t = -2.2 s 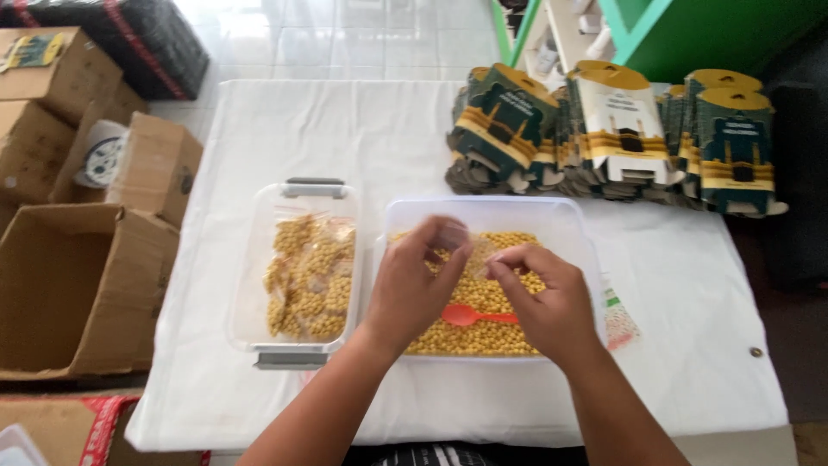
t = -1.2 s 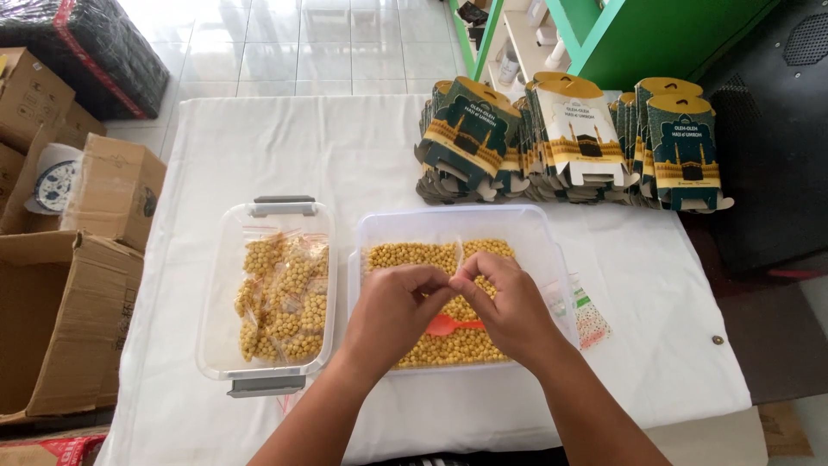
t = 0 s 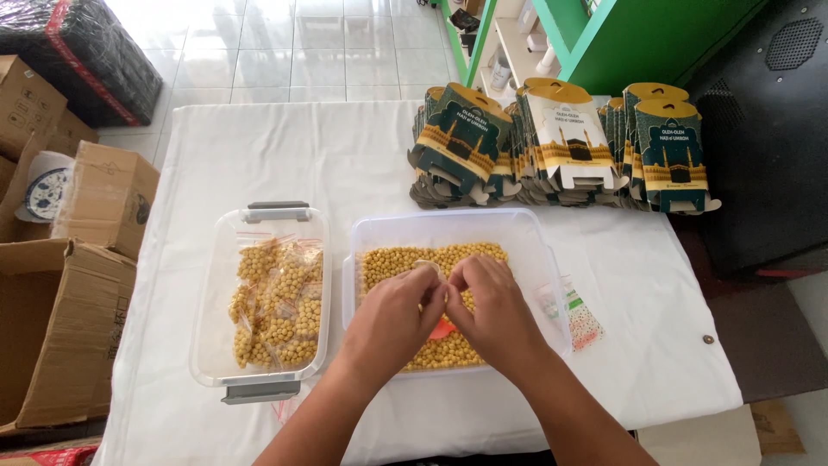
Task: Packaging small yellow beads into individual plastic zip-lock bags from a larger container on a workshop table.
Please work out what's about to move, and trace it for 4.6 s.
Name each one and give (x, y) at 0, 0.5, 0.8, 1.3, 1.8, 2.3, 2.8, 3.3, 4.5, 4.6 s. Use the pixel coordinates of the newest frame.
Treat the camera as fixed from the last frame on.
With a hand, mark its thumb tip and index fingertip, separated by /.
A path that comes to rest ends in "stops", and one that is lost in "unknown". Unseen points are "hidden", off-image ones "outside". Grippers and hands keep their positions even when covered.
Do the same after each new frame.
orange plastic spoon: (448, 328) (448, 328) (448, 328) (448, 328) (448, 328) (448, 328) (448, 328) (448, 328) (402, 288) (421, 296)
small clear zip-lock bag: (432, 272) (430, 267) (445, 280) (449, 289) (450, 290) (450, 292) (452, 295) (454, 303) (416, 260) (419, 259)
left hand: (444, 292)/(431, 305) (447, 294)/(434, 305) (442, 296)/(449, 259) (456, 308)/(457, 270) (456, 307)/(459, 271) (452, 306)/(458, 271) (453, 303)/(459, 276) (461, 311)/(468, 294) (431, 272)/(413, 242) (430, 275)/(416, 247)
right hand: (447, 287)/(453, 295) (447, 285)/(450, 285) (462, 280)/(463, 295) (452, 292)/(463, 281) (447, 285)/(456, 283) (449, 288)/(461, 268) (447, 290)/(455, 269) (447, 297)/(454, 274) (449, 292)/(453, 296) (438, 294)/(443, 300)

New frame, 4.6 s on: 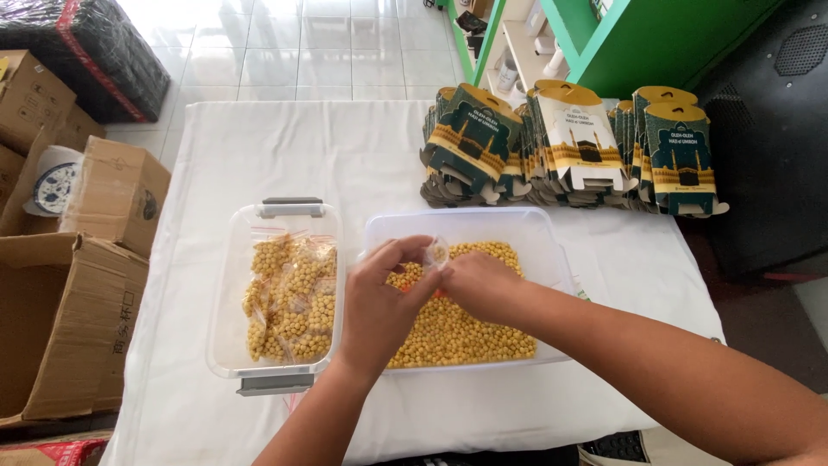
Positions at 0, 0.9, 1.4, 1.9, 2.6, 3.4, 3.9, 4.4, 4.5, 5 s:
orange plastic spoon: (432, 293) (450, 337) (499, 275) (495, 267) (486, 280) (470, 338) (500, 288) (478, 286) (479, 284) (484, 333)
small clear zip-lock bag: (433, 255) (442, 266) (443, 268) (451, 273) (451, 287) (448, 275) (447, 287) stops
left hand: (445, 271)/(431, 243) (440, 272)/(443, 243) (438, 274)/(441, 249) (446, 282)/(451, 258) (468, 299)/(459, 268) (462, 287)/(454, 254) (455, 298)/(447, 272) (455, 306)/(447, 278) (457, 307)/(445, 279) (460, 295)/(445, 272)
right hand: (448, 291)/(452, 297) (473, 333)/(466, 335) (525, 272)/(526, 288) (522, 266)/(529, 282) (496, 264)/(525, 284) (494, 328)/(491, 334) (524, 282)/(522, 291) (485, 279)/(507, 293) (487, 283)/(506, 292) (507, 319)/(506, 326)

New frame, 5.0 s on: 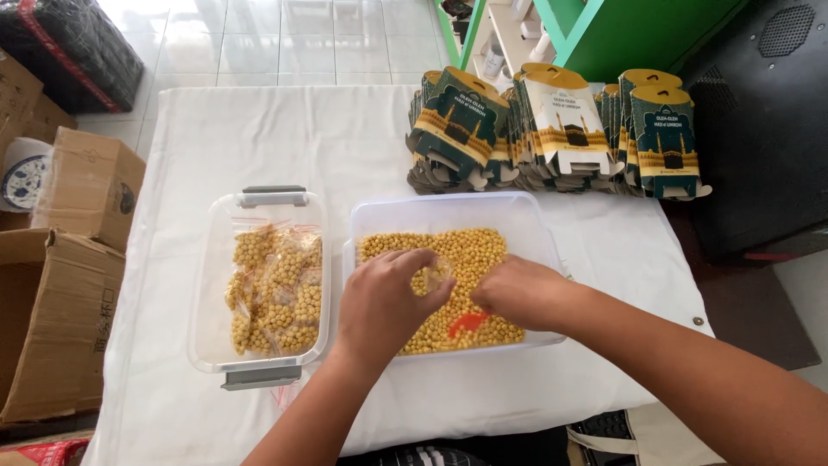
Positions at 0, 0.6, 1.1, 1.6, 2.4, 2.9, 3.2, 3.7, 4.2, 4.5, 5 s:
orange plastic spoon: (474, 320) (491, 285) (474, 269) (470, 285) (456, 326) stops
small clear zip-lock bag: (433, 274) (433, 279) (439, 279) (424, 260) (447, 258) (445, 264) (445, 268) (446, 275) (435, 271) (319, 250) hidden
left hand: (448, 282)/(432, 259) (445, 287)/(432, 260) (447, 293)/(436, 266) (444, 270)/(424, 250) (434, 253)/(434, 251) (432, 250)/(433, 249) (434, 252)/(436, 253) (441, 264)/(445, 263) (431, 248)/(430, 255) (296, 230)/(299, 226) (300, 400)/(297, 397)
right hand: (495, 305)/(495, 313) (514, 278)/(512, 288) (485, 259)/(498, 271) (497, 276)/(496, 288) (432, 277)/(435, 250) (454, 247)/(452, 251) (457, 251)/(456, 258) (446, 257)/(447, 262) (446, 251)/(460, 259) (449, 255)/(461, 257) (450, 266)/(466, 269)

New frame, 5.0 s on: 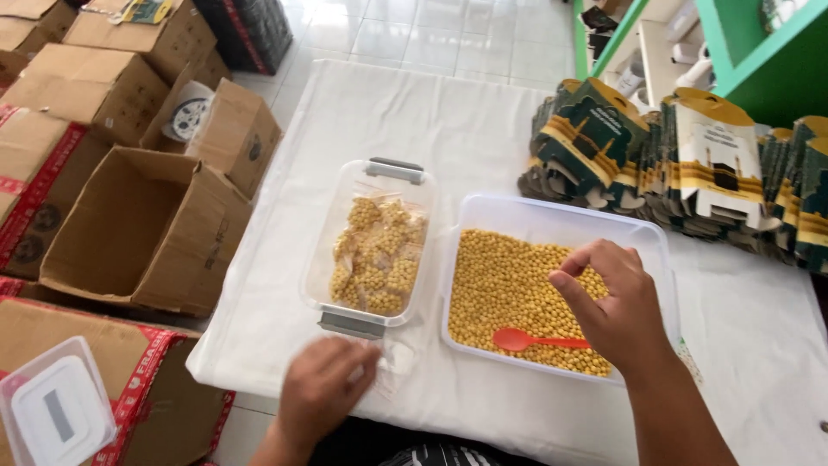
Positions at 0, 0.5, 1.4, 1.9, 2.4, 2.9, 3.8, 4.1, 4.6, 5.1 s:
small clear zip-lock bag: hidden (368, 360) (364, 359) (330, 362) (532, 243) (558, 251) (548, 245) (545, 249) (540, 246) (549, 243)
left hand: (377, 356)/(376, 352) (368, 367)/(366, 368) (362, 371)/(357, 367) (352, 349)/(348, 347) (546, 249)/(548, 227) (548, 264)/(537, 254) (546, 266)/(545, 266) (546, 264)/(545, 266) (542, 273)/(539, 280) (561, 273)/(554, 280)
right hand: (554, 275)/(567, 283) (548, 277)/(560, 285) (537, 284)/(552, 289) (539, 280)/(550, 285) (553, 261)/(557, 256) (557, 259)/(562, 270) (544, 266)/(548, 277) (542, 269)/(547, 279) (543, 272)/(548, 278) (553, 269)/(552, 275)

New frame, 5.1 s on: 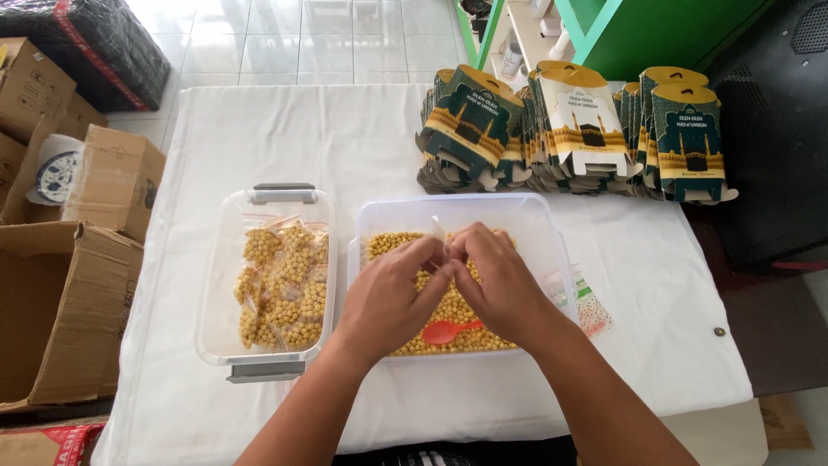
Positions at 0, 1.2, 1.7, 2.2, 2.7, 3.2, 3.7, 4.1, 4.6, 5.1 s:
orange plastic spoon: (459, 328) (459, 328) (459, 328) (459, 328) (459, 328) (459, 328) (459, 328) (459, 328) (462, 335) (410, 268)
small clear zip-lock bag: (440, 238) (433, 248) (441, 260) (439, 252) (456, 259) (455, 262) (456, 267) (431, 250) (426, 243) (424, 243)
left hand: (452, 266)/(450, 273) (440, 264)/(441, 271) (439, 278)/(428, 289) (445, 286)/(437, 295) (453, 282)/(460, 243) (460, 281)/(460, 249) (457, 279)/(461, 255) (443, 258)/(438, 236) (438, 251)/(430, 234) (436, 252)/(426, 234)
right hand: (450, 261)/(453, 267) (440, 269)/(439, 264) (447, 269)/(454, 278) (458, 264)/(468, 274) (448, 261)/(460, 268) (450, 263)/(466, 274) (453, 260)/(470, 266) (477, 296)/(479, 299) (494, 345)/(494, 338) (456, 268)/(454, 271)

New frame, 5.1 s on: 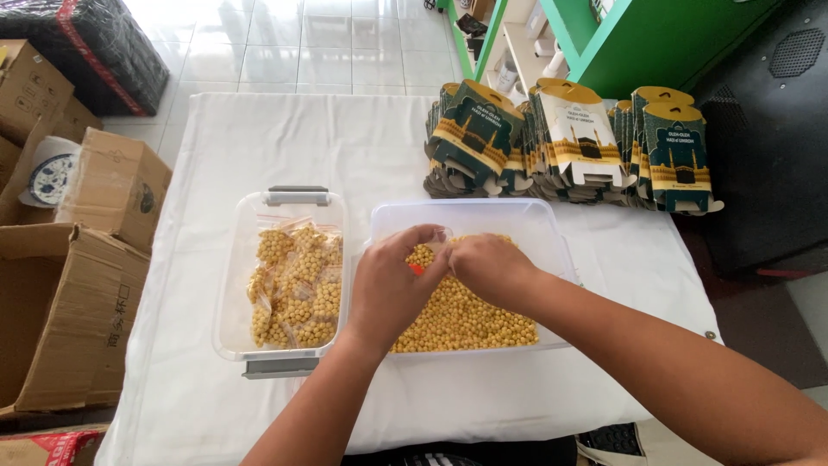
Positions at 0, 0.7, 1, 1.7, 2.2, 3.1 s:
orange plastic spoon: (418, 269) (455, 320) (451, 331) (507, 274) (506, 257) (472, 332)
small clear zip-lock bag: (439, 242) (438, 254) (431, 260) (441, 268) (449, 272) (447, 259)
left hand: (451, 250)/(440, 234) (453, 260)/(448, 239) (452, 263)/(445, 240) (458, 275)/(450, 249) (457, 282)/(455, 256) (459, 267)/(452, 244)
right hand: (463, 270)/(461, 273) (489, 310)/(483, 316) (475, 319)/(474, 323) (539, 265)/(528, 278) (513, 251)/(534, 275) (493, 330)/(490, 330)

